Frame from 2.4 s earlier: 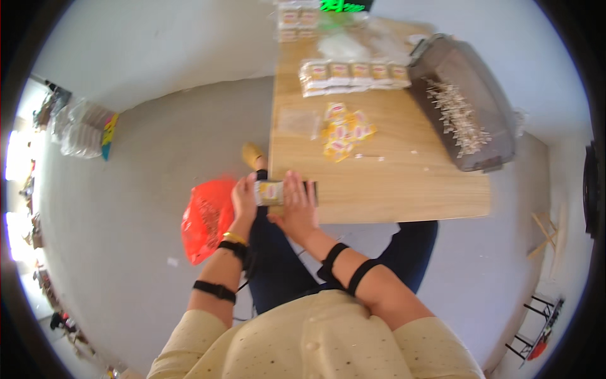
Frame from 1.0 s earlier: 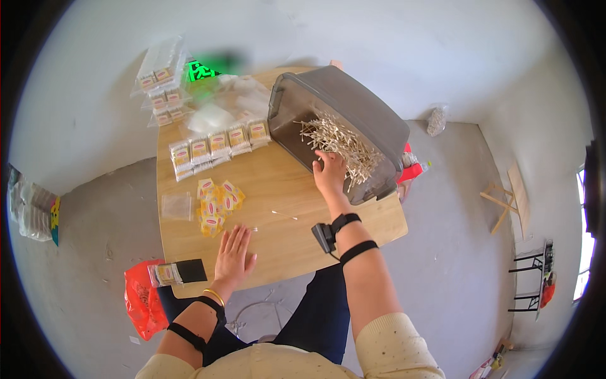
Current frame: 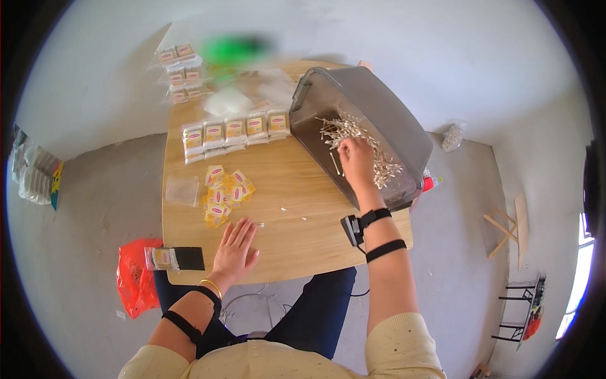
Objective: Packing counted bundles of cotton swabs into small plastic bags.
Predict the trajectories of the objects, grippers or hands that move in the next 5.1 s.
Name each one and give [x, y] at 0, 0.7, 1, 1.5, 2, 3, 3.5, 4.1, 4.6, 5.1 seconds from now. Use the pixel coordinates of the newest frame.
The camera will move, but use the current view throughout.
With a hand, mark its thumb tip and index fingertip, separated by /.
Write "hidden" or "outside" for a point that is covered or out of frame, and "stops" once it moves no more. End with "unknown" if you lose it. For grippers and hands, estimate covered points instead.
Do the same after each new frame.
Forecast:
single wooden cotton swab: hidden hidden hidden hidden hidden hidden hidden hidden [370, 286] [394, 299]
bunch of wooden cotton swabs: [347, 143] [293, 203] stops
left hand: [255, 252]/[254, 225] [257, 250]/[255, 222] [257, 247]/[255, 220] [253, 245]/[254, 220] [270, 257]/[275, 239] [303, 248]/[296, 247] [302, 249]/[287, 247] [288, 245]/[275, 238] [297, 239]/[291, 239] [366, 281]/[362, 279]
right hand: [340, 150]/[341, 147] [313, 258]/[321, 224] [313, 262]/[322, 226] [334, 257]/[341, 242] [376, 281]/[377, 280] [281, 283]/[277, 283] [274, 270]/[274, 267] [272, 274]/[271, 273] [366, 287]/[365, 289] [394, 301]/[393, 301]

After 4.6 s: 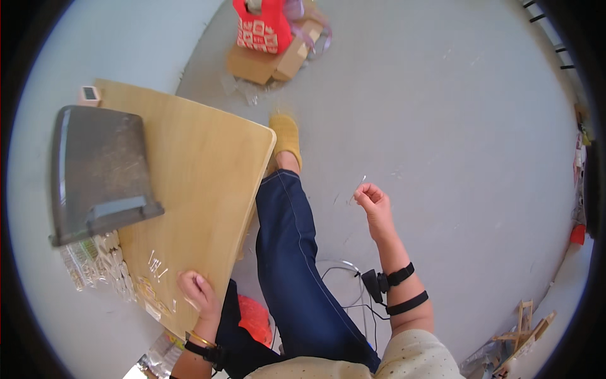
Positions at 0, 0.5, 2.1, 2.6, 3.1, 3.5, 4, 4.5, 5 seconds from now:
single wooden cotton swab: [360, 187] [270, 330] outside outside outside outside outside outside outside
left hand: [198, 276]/[197, 278] [213, 322]/[218, 314] outside outside outside outside outside outside outside
right hand: [354, 195]/[356, 198] [272, 334]/[275, 330] outside outside outside outside outside outside outside

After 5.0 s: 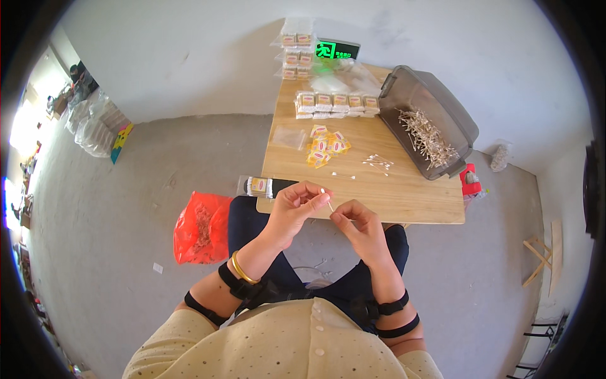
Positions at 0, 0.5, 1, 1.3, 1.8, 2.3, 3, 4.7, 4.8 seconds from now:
single wooden cotton swab: [329, 204] [329, 205] [331, 207] [343, 211] [347, 186] [348, 185] hidden hidden hidden
left hand: [325, 197]/[327, 195] [311, 192]/[314, 189] [318, 198]/[319, 197] [314, 203]/[314, 196] [335, 203]/[332, 187] [343, 198]/[344, 174] [342, 198]/[345, 177] unknown
right hand: [333, 218]/[333, 217] [334, 219]/[338, 217] [335, 220]/[336, 219] [348, 219]/[351, 218] [356, 187]/[360, 184] [361, 180]/[362, 177] [371, 169]/[372, 167] [376, 176]/[379, 169] [378, 172]/[382, 164]

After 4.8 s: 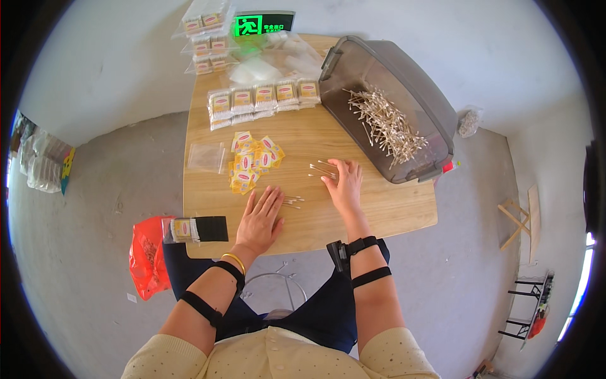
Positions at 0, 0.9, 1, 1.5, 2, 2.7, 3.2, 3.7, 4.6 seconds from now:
bunch of wooden cotton swabs: [323, 170] [296, 196] stops
single wooden cotton swab: hidden hidden hidden [362, 153] [347, 165] [306, 191] hidden hidden hidden
right hand: [326, 177]/[330, 167] [369, 143]/[377, 141] [371, 143]/[378, 144] [366, 162]/[370, 161] [356, 171]/[357, 168] [340, 170]/[346, 166] [368, 172]/[380, 167] [314, 185]/[315, 181] [310, 180]/[306, 167]

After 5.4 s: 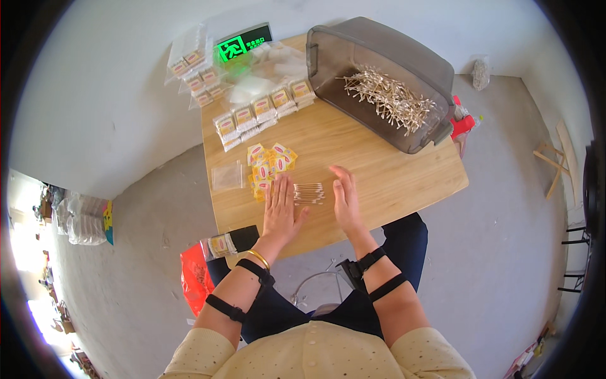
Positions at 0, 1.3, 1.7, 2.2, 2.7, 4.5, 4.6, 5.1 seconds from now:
left hand: [310, 209]/[289, 178] [312, 212]/[292, 181] [310, 211]/[288, 183] [309, 211]/[286, 183] [300, 220]/[292, 204] [308, 218]/[292, 193] [308, 217]/[292, 193] [307, 212]/[292, 189]
right hand: [337, 182]/[332, 169] [314, 209]/[326, 179] [304, 212]/[315, 179] [302, 211]/[311, 179] unknown

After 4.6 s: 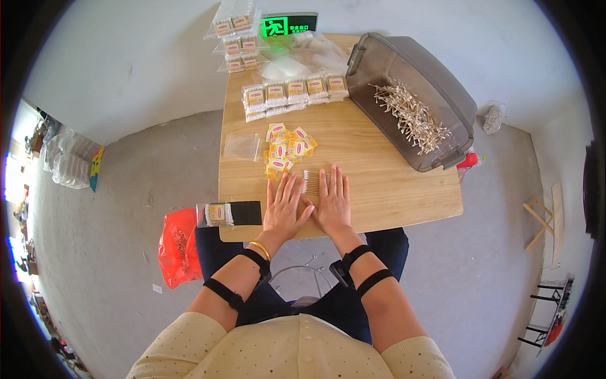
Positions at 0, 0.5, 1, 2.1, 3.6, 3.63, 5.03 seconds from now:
bunch of wooden cotton swabs: [313, 182] [313, 183] [313, 183] [251, 209] [228, 213] [228, 213] hidden
left hand: [312, 206]/[301, 179] [312, 200]/[302, 175] [315, 199]/[303, 172] [205, 192]/[215, 208] [210, 197]/[209, 209] [210, 196]/[210, 208] [307, 223]/[313, 202]

